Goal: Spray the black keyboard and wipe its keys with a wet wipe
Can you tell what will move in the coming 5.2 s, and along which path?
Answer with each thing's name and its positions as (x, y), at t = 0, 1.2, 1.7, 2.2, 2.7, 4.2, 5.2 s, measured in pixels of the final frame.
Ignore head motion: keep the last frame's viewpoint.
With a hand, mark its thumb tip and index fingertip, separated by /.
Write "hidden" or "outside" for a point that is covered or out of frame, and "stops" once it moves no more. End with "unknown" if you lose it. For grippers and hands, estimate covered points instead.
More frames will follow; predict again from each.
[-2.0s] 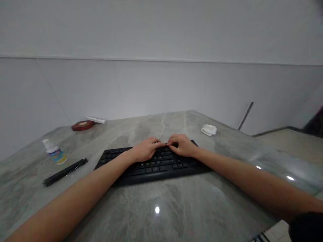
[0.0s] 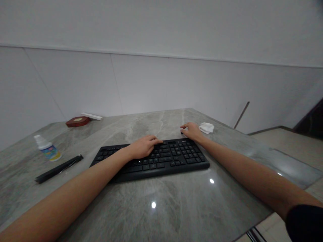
left hand: (152, 146)/(163, 143) (153, 146)/(163, 143) (153, 145)/(162, 143) (153, 144)/(160, 142) (184, 178)/(178, 155) (195, 206)/(198, 179) (195, 206)/(198, 180)
right hand: (182, 130)/(180, 128) (172, 138)/(169, 139) (172, 143)/(170, 143) (174, 143)/(172, 143) (173, 141)/(174, 143) (171, 138)/(171, 140) (171, 139)/(170, 141)

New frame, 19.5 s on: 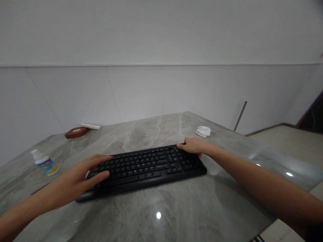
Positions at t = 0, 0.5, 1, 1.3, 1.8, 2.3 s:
black keyboard: (146, 168) (144, 157) (135, 151) (138, 151) (128, 150) (127, 152)
left hand: (102, 179)/(105, 168) (97, 166)/(81, 150) (91, 163)/(83, 148) (95, 165)/(95, 155) (87, 165)/(78, 164) (86, 165)/(77, 161)
right hand: (179, 146)/(187, 148) (176, 133)/(178, 133) (176, 131)/(179, 123) (176, 135)/(176, 132) (175, 141)/(179, 134) (174, 144)/(178, 137)

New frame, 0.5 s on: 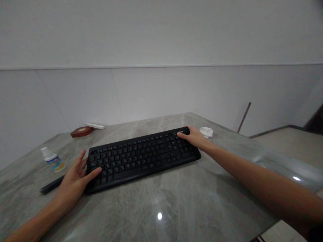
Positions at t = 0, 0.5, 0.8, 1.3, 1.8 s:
black keyboard: (146, 157) (138, 150) (141, 151) (132, 150) (131, 151)
left hand: (102, 164)/(87, 148) (96, 161)/(89, 146) (100, 162)/(100, 154) (93, 163)/(84, 161) (92, 162)/(83, 159)
right hand: (178, 134)/(180, 134) (178, 131)/(182, 124) (178, 136)/(178, 132) (177, 142)/(181, 135) (176, 144)/(180, 138)

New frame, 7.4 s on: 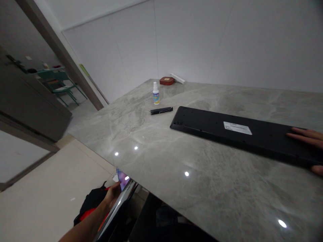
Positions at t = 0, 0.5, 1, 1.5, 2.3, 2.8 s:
smartphone: (123, 180) (89, 174) (136, 171) (273, 160) (278, 163) (288, 168)
left hand: (124, 183)/(129, 178) (86, 179)/(91, 167) unknown

